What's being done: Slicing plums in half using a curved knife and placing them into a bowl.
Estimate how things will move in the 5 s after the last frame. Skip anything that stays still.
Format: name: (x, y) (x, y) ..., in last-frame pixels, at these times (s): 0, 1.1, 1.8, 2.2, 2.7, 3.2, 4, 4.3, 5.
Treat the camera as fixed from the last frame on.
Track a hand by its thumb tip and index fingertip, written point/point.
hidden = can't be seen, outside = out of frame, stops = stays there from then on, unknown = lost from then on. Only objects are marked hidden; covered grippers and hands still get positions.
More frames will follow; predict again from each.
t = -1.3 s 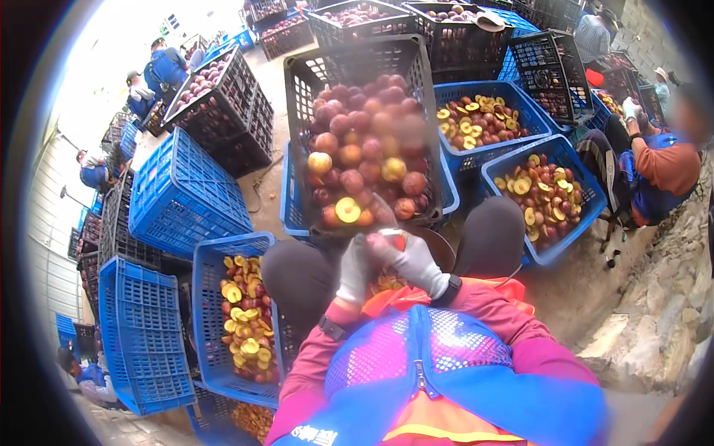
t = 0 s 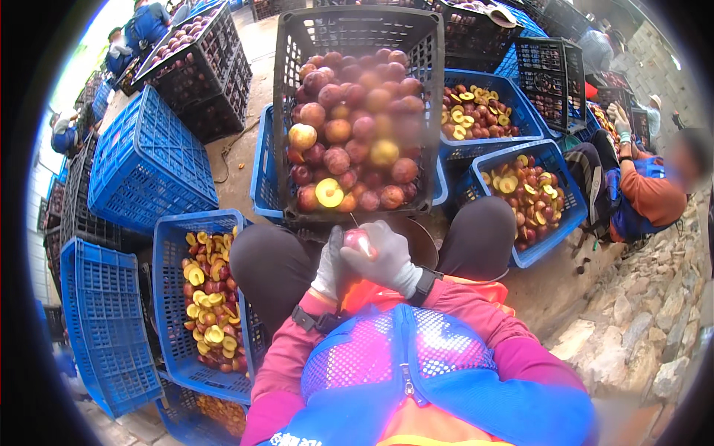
curved knife with red handle: hidden hidden (457, 211) (441, 210) (412, 202) (412, 205) (398, 218) (394, 221) (378, 229)
red plum with yellow flesh: (357, 242) (313, 249) (407, 182) (405, 199) stops
red plum: hidden hidden hidden hidden (372, 207) (386, 225) (380, 237) (382, 238) (353, 219)
left hand: (339, 231)/(357, 237) (311, 248)/(321, 237) (373, 208)/(374, 186) (369, 214)/(367, 190) (356, 206)/(373, 193) (380, 229)/(390, 208) (383, 243)/(387, 223) (391, 242)/(388, 226) (339, 219)/(355, 205)
right hand: (345, 251)/(362, 236) (392, 163)/(387, 171) (460, 201)/(443, 200) (443, 210)/(428, 204) (414, 210)/(403, 191) (417, 219)/(401, 202) (400, 232)/(396, 223) (397, 235)/(395, 230) (385, 247)/(387, 243)

